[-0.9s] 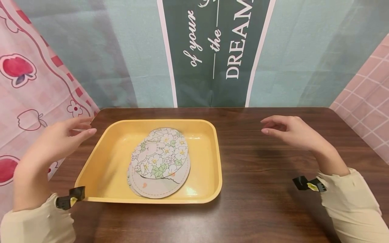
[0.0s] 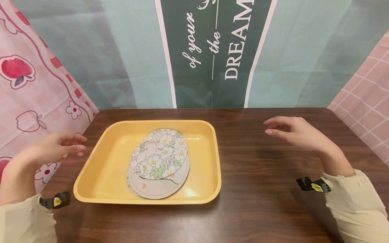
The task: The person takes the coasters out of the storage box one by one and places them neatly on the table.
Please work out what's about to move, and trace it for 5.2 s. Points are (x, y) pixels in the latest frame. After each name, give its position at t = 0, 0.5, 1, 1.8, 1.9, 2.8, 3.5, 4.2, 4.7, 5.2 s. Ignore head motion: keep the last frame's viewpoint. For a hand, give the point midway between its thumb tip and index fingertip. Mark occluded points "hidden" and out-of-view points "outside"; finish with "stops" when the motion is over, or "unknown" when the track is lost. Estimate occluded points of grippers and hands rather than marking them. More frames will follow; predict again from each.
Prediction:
left hand: (85, 146) (88, 152) (90, 154) (91, 159) (91, 159) (95, 164) stops
right hand: (272, 130) (271, 131) (271, 132) (271, 133) (271, 132) (258, 131) (238, 128) (220, 128) (215, 126) (207, 126)

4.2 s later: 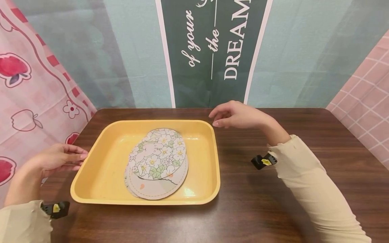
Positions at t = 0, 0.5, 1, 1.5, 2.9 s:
right hand: (216, 123) (212, 120) (204, 121) (196, 122) (179, 127)

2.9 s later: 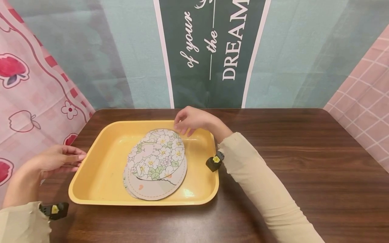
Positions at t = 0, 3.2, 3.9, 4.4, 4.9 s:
right hand: (178, 128) (178, 135) (179, 136) (180, 138) (181, 133)

